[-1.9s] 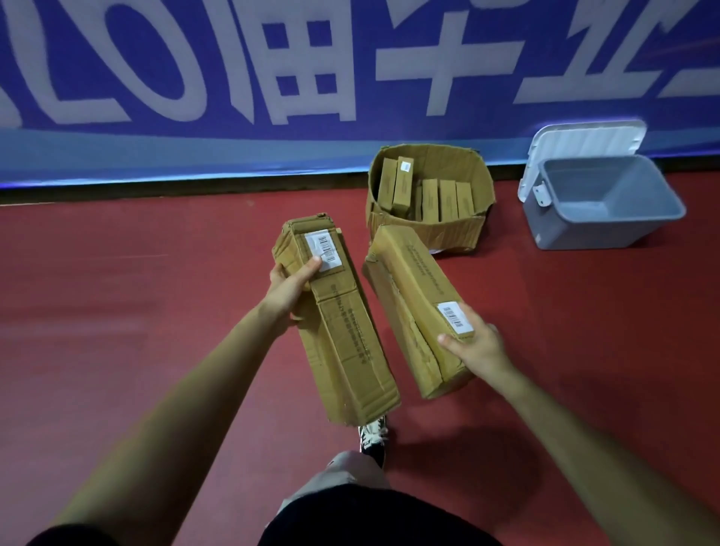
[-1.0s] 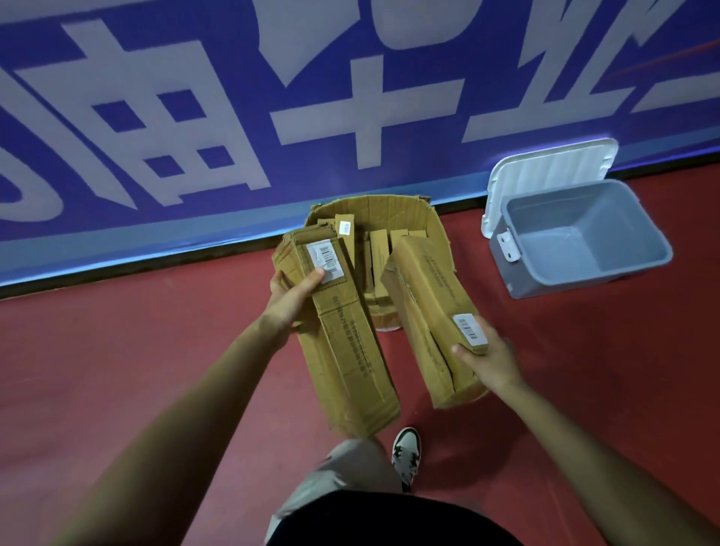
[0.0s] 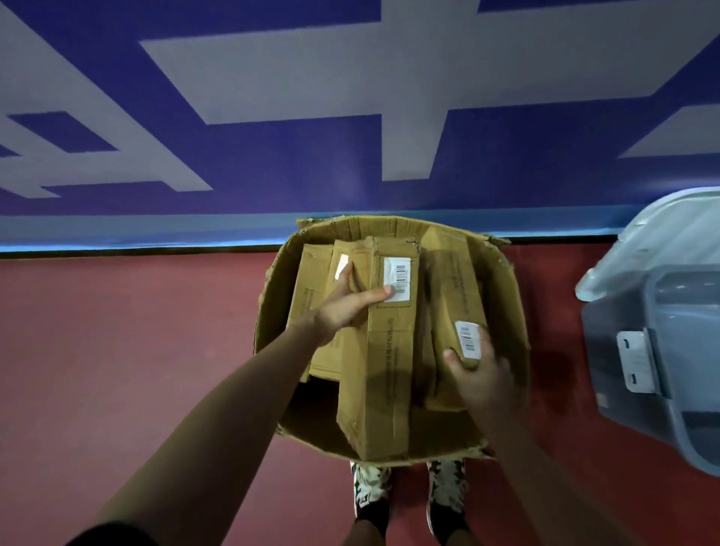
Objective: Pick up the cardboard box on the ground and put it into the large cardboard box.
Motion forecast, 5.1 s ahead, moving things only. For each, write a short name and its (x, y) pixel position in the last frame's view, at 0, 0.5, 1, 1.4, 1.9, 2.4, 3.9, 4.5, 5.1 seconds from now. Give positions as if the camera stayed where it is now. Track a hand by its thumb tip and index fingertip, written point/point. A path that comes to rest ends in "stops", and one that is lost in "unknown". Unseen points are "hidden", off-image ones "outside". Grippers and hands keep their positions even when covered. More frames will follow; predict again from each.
long cardboard box with barcode label: (379, 343) (379, 321) (374, 309) (370, 301) (367, 301) (348, 329) hidden hidden hidden
long cardboard box with barcode label: (452, 315) (414, 313) (402, 306) (401, 301) (401, 300) (387, 325) hidden hidden hidden
left hand: (392, 290)/(363, 258) (374, 303)/(371, 299) (375, 294)/(367, 271) (349, 375)/(376, 326) (354, 364)/(359, 321) (318, 379)/(314, 360) unknown
right hand: (446, 349)/(483, 325) (409, 350)/(431, 331) (396, 337)/(414, 314) (401, 336)/(416, 306) (401, 347)/(407, 323) (382, 359)/(378, 361) unknown

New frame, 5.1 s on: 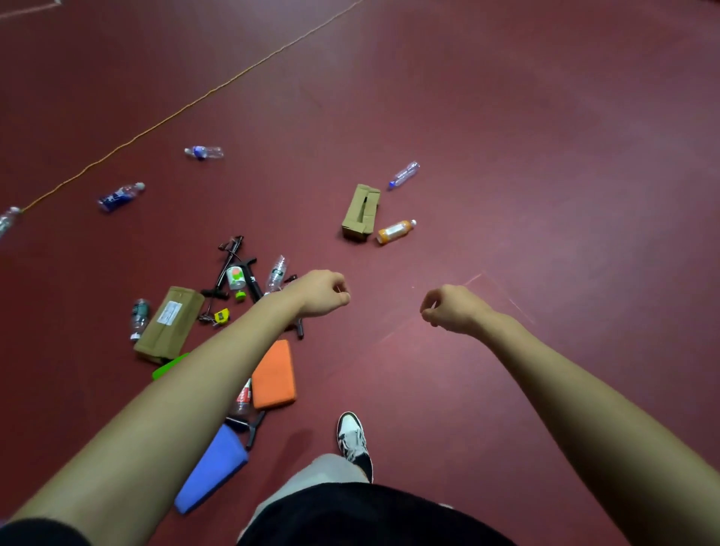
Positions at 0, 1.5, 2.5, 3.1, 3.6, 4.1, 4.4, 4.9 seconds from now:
worn cardboard box with shipping label: (170, 323) (170, 323) (170, 323) (171, 324) (177, 325) (171, 326) (204, 267) (274, 248)
torn open cardboard box: (361, 212) (361, 212) (314, 235) (305, 243) (301, 245) (307, 240) stops
left hand: (346, 295)/(347, 297) (253, 277)/(255, 279) (240, 285)/(235, 286) (199, 300)/(185, 299) (203, 296)/(181, 301) (202, 307)/(177, 295) (233, 262)/(209, 240) (288, 235)/(264, 218)
right hand: (428, 311)/(420, 316) (323, 237)/(332, 232) (295, 255)/(297, 247) (287, 256)/(291, 248) (287, 256)/(290, 249) (287, 256)/(291, 248) (294, 248)/(298, 243) (309, 247)/(320, 244)

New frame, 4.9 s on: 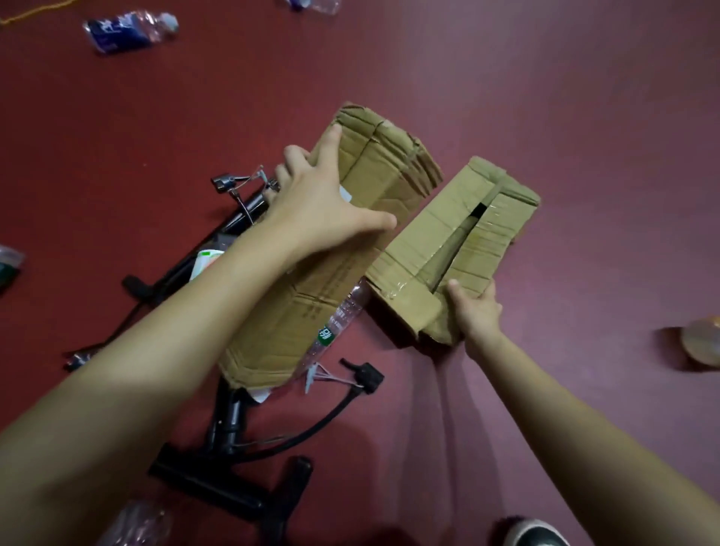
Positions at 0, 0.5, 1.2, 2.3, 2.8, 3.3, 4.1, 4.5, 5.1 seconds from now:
torn open cardboard box: (456, 248) (464, 234) hidden hidden hidden hidden hidden hidden hidden
left hand: (398, 219)/(336, 122) (394, 163)/(313, 109) unknown
right hand: (444, 277)/(475, 275) (489, 243)/(501, 234) unknown

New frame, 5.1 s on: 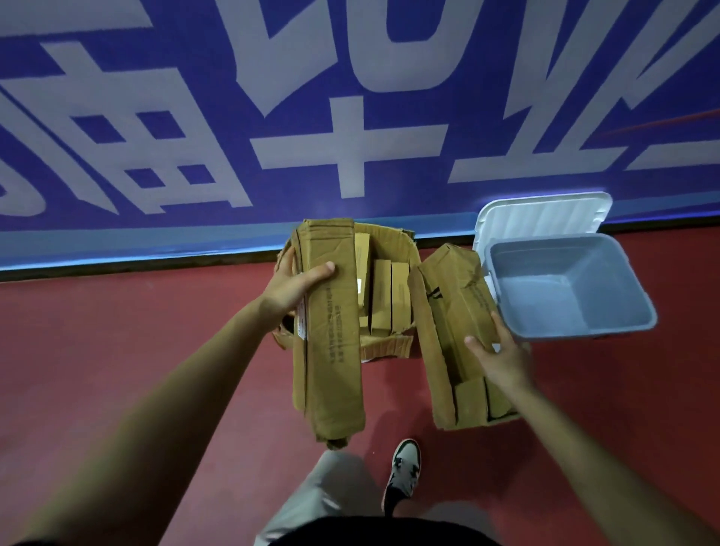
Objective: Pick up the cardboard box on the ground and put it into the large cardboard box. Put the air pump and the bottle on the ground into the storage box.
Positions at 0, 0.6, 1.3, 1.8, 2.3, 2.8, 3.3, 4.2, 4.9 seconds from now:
worn cardboard box with shipping label: (328, 332) (363, 257) (387, 269) (381, 274) (378, 270) stops
torn open cardboard box: (464, 335) (426, 264) (409, 258) (402, 276) stops
left hand: (338, 264)/(313, 244) (365, 217)/(354, 215) (384, 241)/(382, 243) (379, 250)/(377, 255) (354, 268)/(346, 266) (309, 291)/(316, 292) (299, 291)/(305, 294) (376, 302)/(387, 310) (389, 273)/(387, 275)
right hand: (463, 333)/(491, 310) (429, 258)/(447, 252) (407, 268)/(418, 257) (406, 289)/(411, 275) (386, 294)/(405, 276) (392, 276)/(406, 259) (388, 296)/(403, 277) (402, 292)/(402, 284) (419, 279)/(413, 282)

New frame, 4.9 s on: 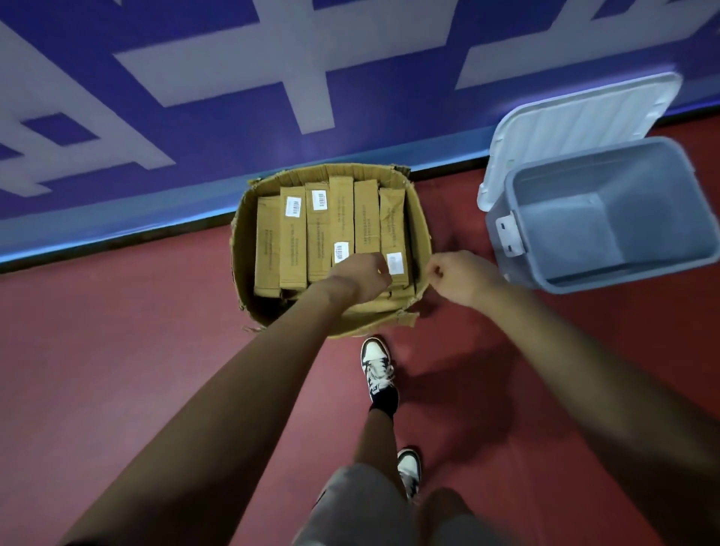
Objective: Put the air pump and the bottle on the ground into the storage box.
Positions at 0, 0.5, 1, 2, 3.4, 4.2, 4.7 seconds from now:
left hand: (387, 271)/(385, 268) (460, 442)/(449, 422) outside outside unknown
right hand: (435, 273)/(425, 276) (528, 460)/(518, 466) outside unknown

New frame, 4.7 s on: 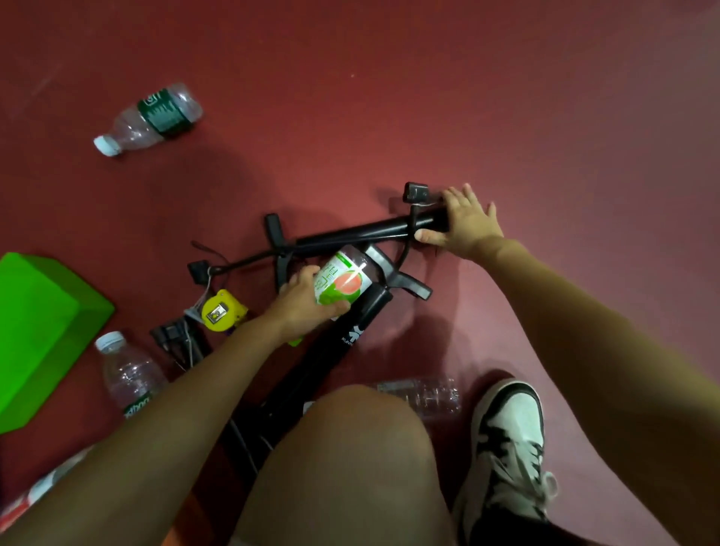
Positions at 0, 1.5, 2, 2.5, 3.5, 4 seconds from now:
bottle with green cap and guava label: (335, 287) (322, 217) hidden hidden hidden hidden
black air pump: (371, 232) (535, 157) hidden hidden hidden hidden
left hand: (346, 304)/(315, 268) (333, 215)/(317, 199) unknown
right hand: (413, 231)/(444, 188) (514, 132)/(515, 134) unknown

